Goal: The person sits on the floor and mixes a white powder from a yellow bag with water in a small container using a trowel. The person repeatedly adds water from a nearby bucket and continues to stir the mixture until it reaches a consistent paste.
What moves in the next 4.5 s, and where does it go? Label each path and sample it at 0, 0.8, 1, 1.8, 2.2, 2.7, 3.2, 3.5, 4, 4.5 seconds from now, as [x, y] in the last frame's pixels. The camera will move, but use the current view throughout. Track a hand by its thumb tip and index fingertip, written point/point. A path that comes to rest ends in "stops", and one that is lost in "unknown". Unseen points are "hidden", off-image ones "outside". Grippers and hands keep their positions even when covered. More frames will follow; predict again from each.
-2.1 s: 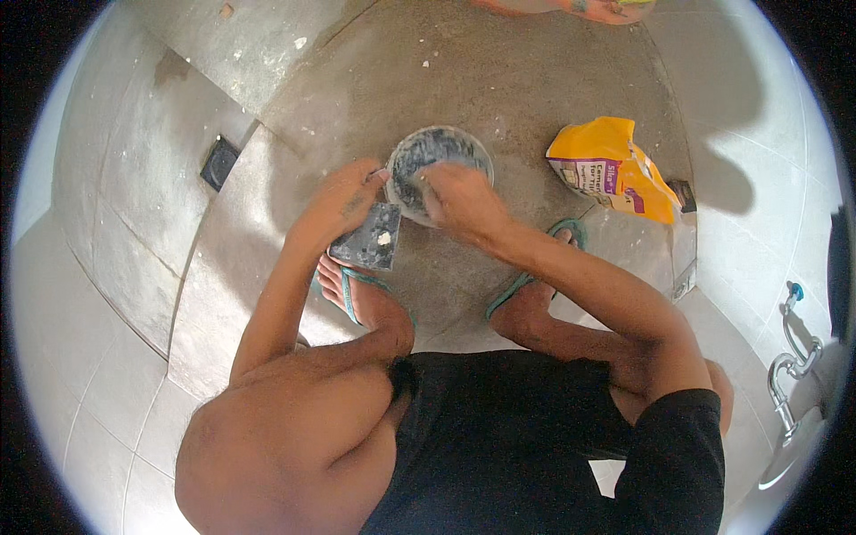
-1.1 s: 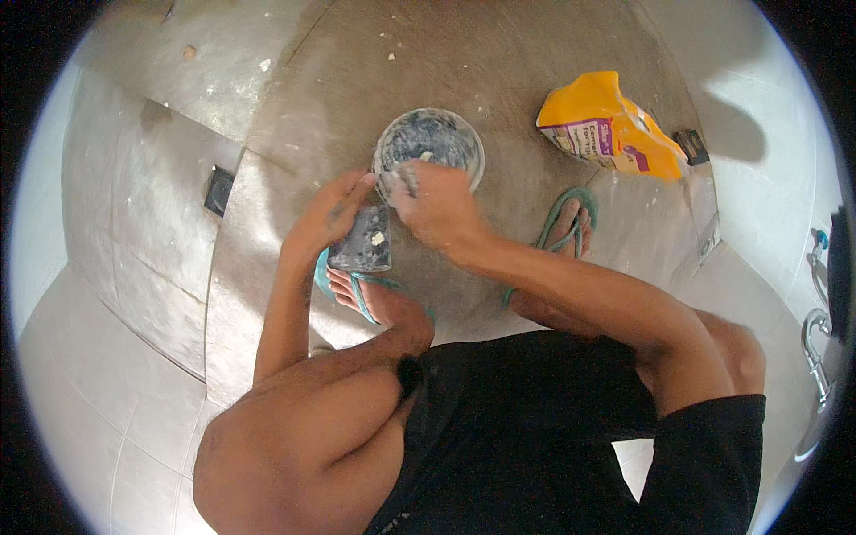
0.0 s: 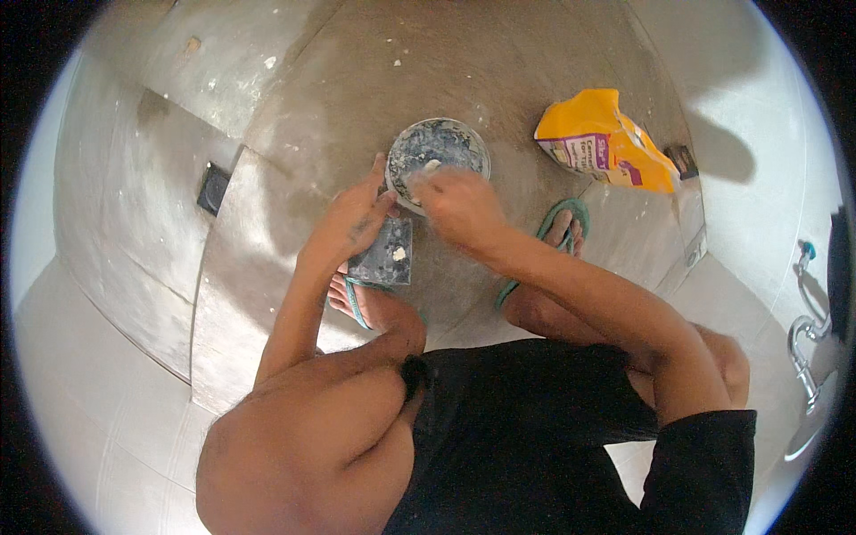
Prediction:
small round mixing container: [437, 162] [436, 165] [436, 163] [437, 149] [435, 149] [440, 150] [439, 143] [437, 142] [431, 143] [428, 145]
narrow putty knife trowel: [416, 182] [427, 159] [442, 138] [448, 123] hidden hidden hidden hidden hidden hidden
dark flat square scraper: [383, 253] [410, 237] [417, 235] [423, 229] [442, 238] [441, 240] [455, 229] stops
left hand: [390, 195]/[379, 155] [399, 191]/[375, 141] [404, 186]/[371, 134] [404, 176]/[366, 125] [421, 188]/[377, 135] [424, 194]/[379, 139] [427, 186]/[376, 140] [430, 185]/[377, 149] [433, 189]/[388, 160] [436, 188]/[394, 169]
right hand: [419, 197]/[414, 179] [444, 175]/[422, 160] [458, 164]/[443, 144] [454, 145]/[439, 117] [453, 143]/[439, 118] [451, 141]/[432, 119] [454, 142]/[443, 116] [453, 135]/[450, 109] [444, 140]/[445, 113] [441, 139]/[432, 115]

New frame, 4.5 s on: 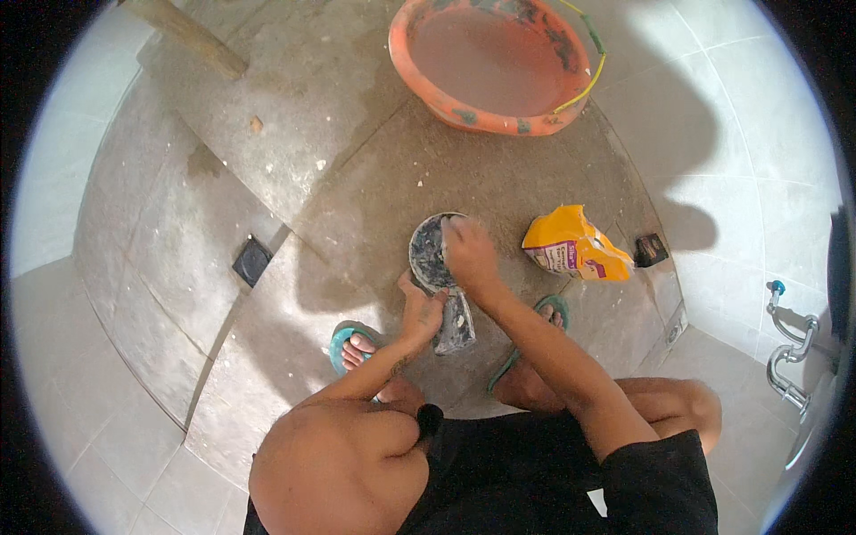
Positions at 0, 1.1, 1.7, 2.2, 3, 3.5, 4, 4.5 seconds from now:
narrow putty knife trowel: hidden [433, 222] [429, 228] [432, 227] [441, 219] [451, 220] [458, 218] [460, 225]
dark flat square scraper: [455, 325] [423, 310] [420, 309] [420, 309] [426, 308] [446, 313] stops
left hand: [444, 288]/[410, 270] [409, 270]/[382, 219] [410, 271]/[386, 218] [411, 268]/[384, 219] [414, 270]/[385, 222] [427, 276]/[386, 239] stops
right hand: [450, 248]/[444, 228] [440, 236]/[431, 218] [442, 236]/[425, 224] [439, 233]/[427, 222] [449, 229]/[443, 214] [454, 231]/[452, 214] [457, 236]/[452, 217] [461, 234]/[456, 218]

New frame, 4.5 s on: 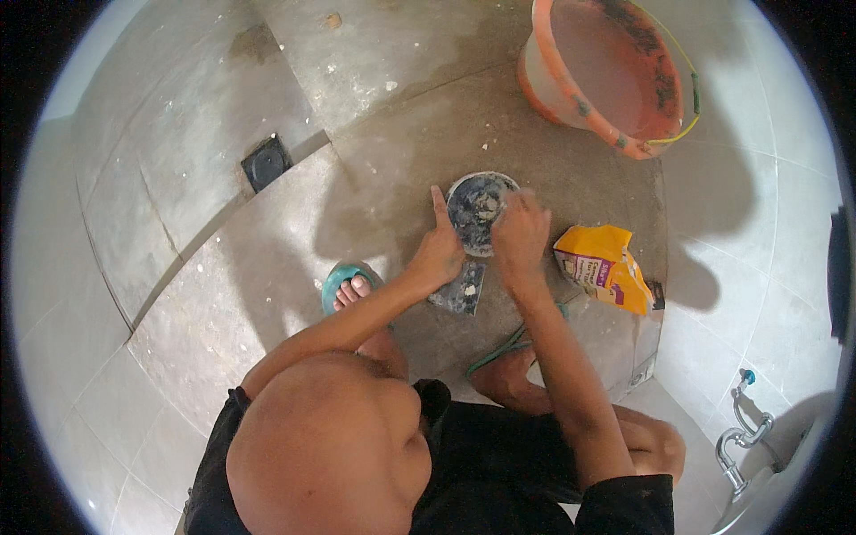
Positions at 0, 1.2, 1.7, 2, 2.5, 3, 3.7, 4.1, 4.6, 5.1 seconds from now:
narrow putty knife trowel: [506, 203] [522, 192] [513, 226] [519, 228] [527, 204] [516, 218] [504, 231] [509, 205] [508, 204] [533, 234]
dark flat square scraper: [459, 288] [433, 251] [411, 223] [408, 224] [414, 225] [431, 229] [435, 224] [398, 155] [429, 143] [425, 134]
left hand: [457, 243]/[426, 187] [443, 206]/[448, 153] [438, 181]/[479, 145] [437, 182]/[480, 146] [442, 179]/[486, 148] [457, 173]/[489, 148] [457, 184]/[492, 155] [433, 118]/[434, 96] [453, 98]/[444, 85] [441, 204]/[459, 168]
right hand: [503, 212]/[504, 195] [530, 194]/[527, 199] [535, 252]/[517, 237] [527, 238]/[524, 228] [528, 212]/[527, 194] [520, 220]/[522, 214] [500, 233]/[502, 224] [514, 214]/[513, 191] [517, 212]/[514, 198] [552, 259]/[534, 241]

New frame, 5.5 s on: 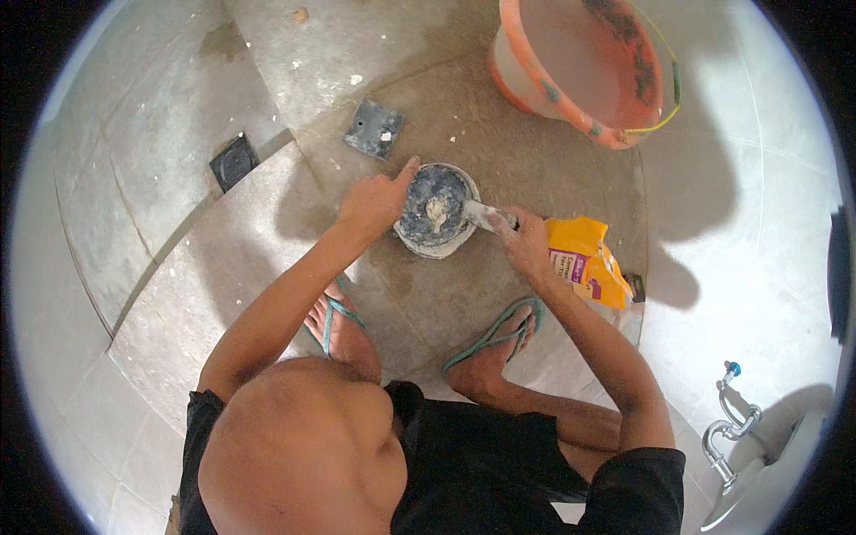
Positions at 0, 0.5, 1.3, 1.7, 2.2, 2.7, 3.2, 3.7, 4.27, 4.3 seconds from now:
small round mixing container: [436, 210] [442, 209] [406, 197] stops
narrow putty knife trowel: [488, 217] [484, 208] hidden hidden hidden hidden hidden hidden [423, 163] [423, 163]
left hand: [392, 192]/[413, 159] [404, 191]/[420, 162] [439, 166]/[439, 157] [474, 124]/[477, 112] [495, 122]/[503, 107] [329, 163]/[349, 136] [309, 196]/[330, 167] [425, 159]/[440, 134] [387, 261]/[393, 233] [393, 268]/[400, 238]
right hand: [496, 221]/[497, 216] [493, 218]/[487, 203] [445, 185]/[452, 161] [471, 167]/[476, 144] [489, 174]/[488, 155] [409, 204]/[408, 166] [421, 160]/[420, 137] [560, 232]/[563, 214] [590, 280]/[594, 266] [590, 279]/[592, 267]

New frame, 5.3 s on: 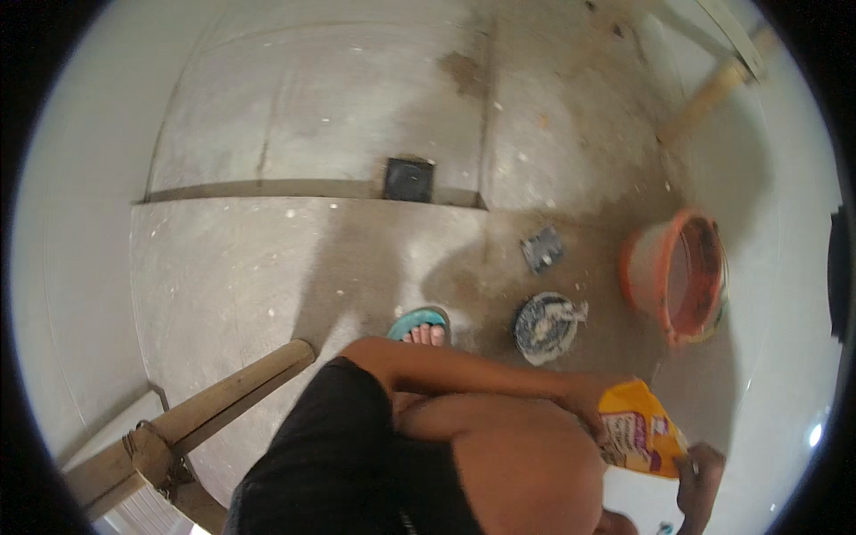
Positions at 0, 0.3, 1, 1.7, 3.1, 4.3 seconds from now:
yellow grout powder bag: [639, 431] [571, 435] [580, 421] [611, 426] hidden [556, 422]
left hand: [597, 445]/[642, 401] [540, 429]/[559, 406] [574, 419]/[580, 386] [612, 403]/[608, 385] [611, 347]/[633, 321] [527, 394]/[536, 413]
right hand: [675, 463]/[684, 454] [628, 440]/[628, 442] [606, 487]/[613, 474] [639, 462]/[639, 450] [633, 437]/[641, 431] [600, 416]/[608, 425]

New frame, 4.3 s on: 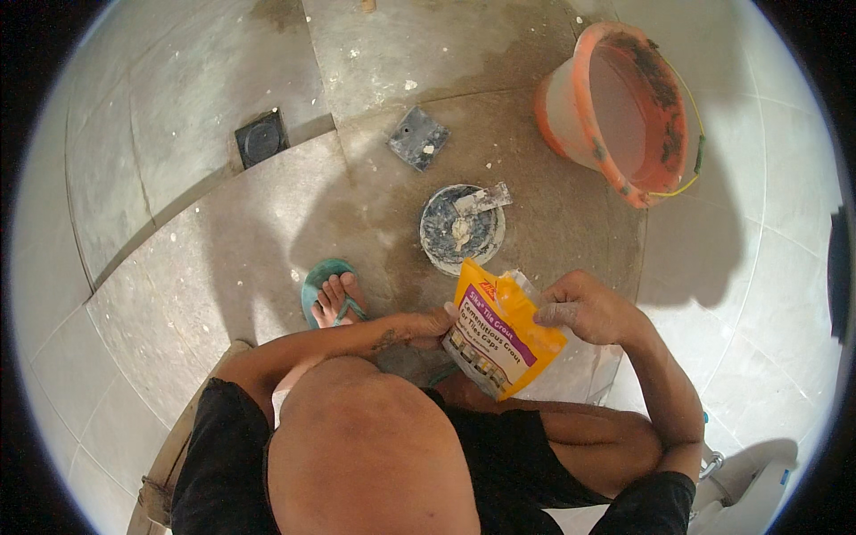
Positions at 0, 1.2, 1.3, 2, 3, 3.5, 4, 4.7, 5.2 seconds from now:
left hand: [450, 307]/[490, 320] [465, 304]/[496, 326] [467, 305]/[496, 327] [471, 297]/[497, 325] stops
right hand: [538, 320]/[558, 329] [527, 272]/[539, 287] [527, 274]/[539, 289] [535, 267]/[543, 282] [528, 267]/[540, 283] [528, 265]/[537, 278] [532, 258]/[540, 274] [535, 266]/[549, 281] [528, 264]/[539, 280]

